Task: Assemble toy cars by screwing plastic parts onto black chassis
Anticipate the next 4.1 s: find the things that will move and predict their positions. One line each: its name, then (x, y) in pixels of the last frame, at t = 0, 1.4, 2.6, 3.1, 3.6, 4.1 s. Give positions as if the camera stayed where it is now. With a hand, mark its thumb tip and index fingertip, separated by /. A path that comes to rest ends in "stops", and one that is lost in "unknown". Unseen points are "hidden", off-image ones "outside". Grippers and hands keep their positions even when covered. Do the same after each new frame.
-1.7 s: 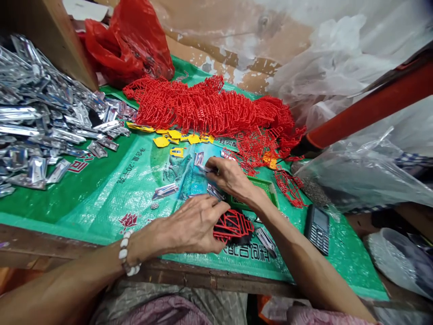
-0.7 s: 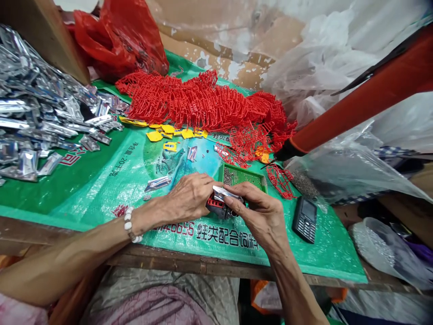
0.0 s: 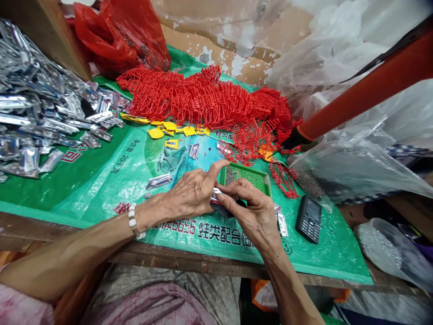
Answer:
black toy car chassis with red frame: (221, 200) (225, 200) (230, 212) stops
orange electric screwdriver: (365, 95) (365, 95) (412, 102) (397, 108) (388, 108) (391, 107)
silver plastic side panel: (218, 195) (227, 195) (227, 206) stops
left hand: (212, 198)/(229, 165) (217, 192)/(225, 193) (216, 203)/(228, 205) (214, 203)/(226, 204) (216, 205)/(227, 205) (212, 202)/(227, 205)
right hand: (218, 195)/(214, 187) (314, 162)/(325, 148) (334, 113)/(330, 122) (327, 116)/(321, 129) (318, 116)/(316, 130) (318, 119)/(309, 128)

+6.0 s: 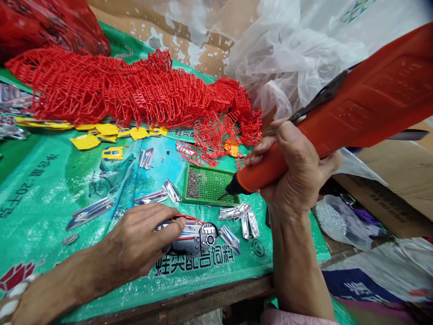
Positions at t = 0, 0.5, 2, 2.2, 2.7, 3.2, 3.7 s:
black toy car chassis with red frame: (189, 237) (189, 238) (186, 241) (187, 240) (187, 240) (187, 240) (197, 246)
orange electric screwdriver: (342, 116) (341, 112) hidden hidden hidden hidden (394, 125)
silver plastic side panel: (185, 231) (186, 230) (186, 231) (186, 230) (187, 231) (187, 230) (195, 237)
left hand: (166, 228)/(184, 226) (171, 229)/(184, 226) (169, 228)/(182, 231) (168, 229)/(182, 231) (165, 228)/(181, 232) (167, 231)/(187, 230) (172, 236)/(194, 235)

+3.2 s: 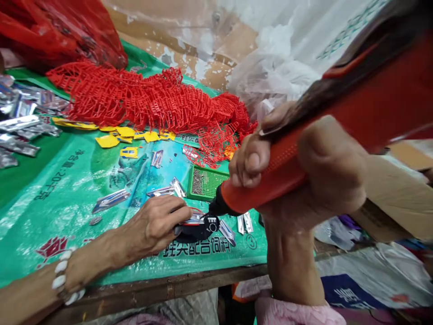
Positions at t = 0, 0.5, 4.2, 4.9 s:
black toy car chassis with red frame: (194, 226) (202, 231) (194, 224) (199, 229)
orange electric screwdriver: (307, 154) (332, 141) hidden (258, 112)
silver plastic side panel: (194, 218) (200, 224) (199, 219) hidden
left hand: (177, 218)/(194, 218) (181, 223)/(199, 222) (187, 218)/(191, 224) (188, 248)/(189, 246)

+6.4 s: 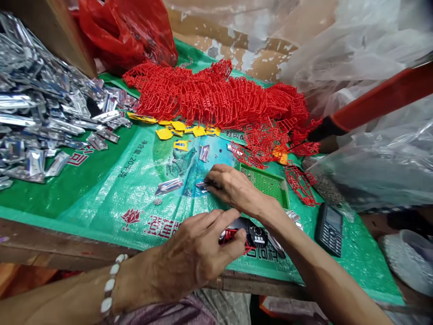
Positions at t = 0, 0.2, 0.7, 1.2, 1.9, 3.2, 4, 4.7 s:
black toy car chassis with red frame: (238, 235) (238, 235) (241, 240) (241, 244) (245, 240) (234, 241) (236, 233) (239, 236)
silver plastic side panel: (204, 187) (205, 187) (239, 184) (249, 194) (212, 198) stops
silver plastic side panel: (168, 187) (168, 187) (168, 187) (168, 187) (167, 184) (238, 244) (232, 244) (233, 248)
left hand: (236, 239)/(244, 235) (239, 248)/(243, 236) (244, 254)/(240, 225) (237, 256)/(238, 231) (228, 240)/(231, 238) (247, 254)/(244, 219) (236, 246)/(243, 218) (242, 249)/(244, 219)
right hand: (206, 186)/(208, 189) (209, 189)/(210, 189) (235, 189)/(240, 189) (242, 201)/(250, 202) (171, 185)/(169, 184) (247, 247)/(240, 249) (251, 255)/(243, 244) (255, 261)/(239, 245)

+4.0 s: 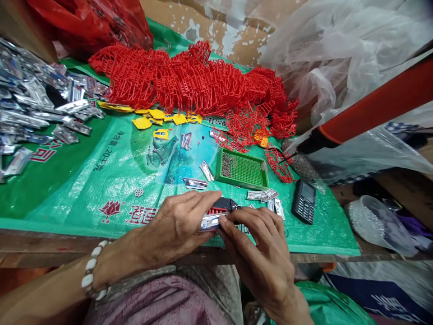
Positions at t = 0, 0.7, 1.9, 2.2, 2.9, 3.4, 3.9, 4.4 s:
black toy car chassis with red frame: (216, 211) (218, 213) (221, 214) (226, 212) (224, 211) (231, 212) (237, 203) (237, 205)
orange electric screwdriver: (375, 104) (375, 104) (375, 104) (375, 104) (375, 104) hidden outside (411, 51)
silver plastic side panel: (212, 221) (212, 224) (219, 215) (224, 214) (222, 210) (228, 215) (233, 205) (233, 206)
left hand: (216, 223)/(223, 197) (221, 224)/(223, 197) (218, 224)/(225, 202) (218, 214)/(228, 204) (223, 209)/(228, 205) (221, 217)/(232, 200) (233, 206)/(240, 201) (233, 209)/(242, 206)
right hand: (230, 229)/(222, 220) (233, 233)/(218, 221) (227, 221)/(220, 208) (225, 221)/(227, 206) (346, 123)/(399, 88) unknown

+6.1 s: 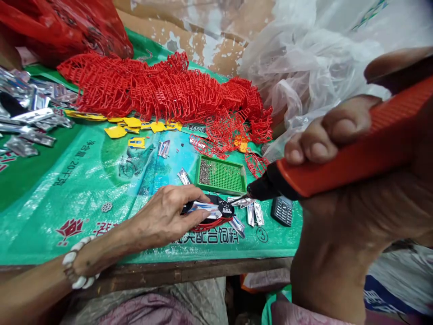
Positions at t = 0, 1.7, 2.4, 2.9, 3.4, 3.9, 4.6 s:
orange electric screwdriver: (362, 149) hidden (316, 81) (309, 82) (326, 102) (312, 160) (295, 166)
silver plastic side panel: (204, 209) (204, 217) (205, 218) (205, 218) (205, 212) stops
left hand: (207, 209)/(209, 208) (208, 219)/(211, 217) (206, 221)/(211, 216) (208, 219)/(211, 218) (208, 217)/(212, 210) (206, 220)/(211, 213) (209, 223)/(212, 213)

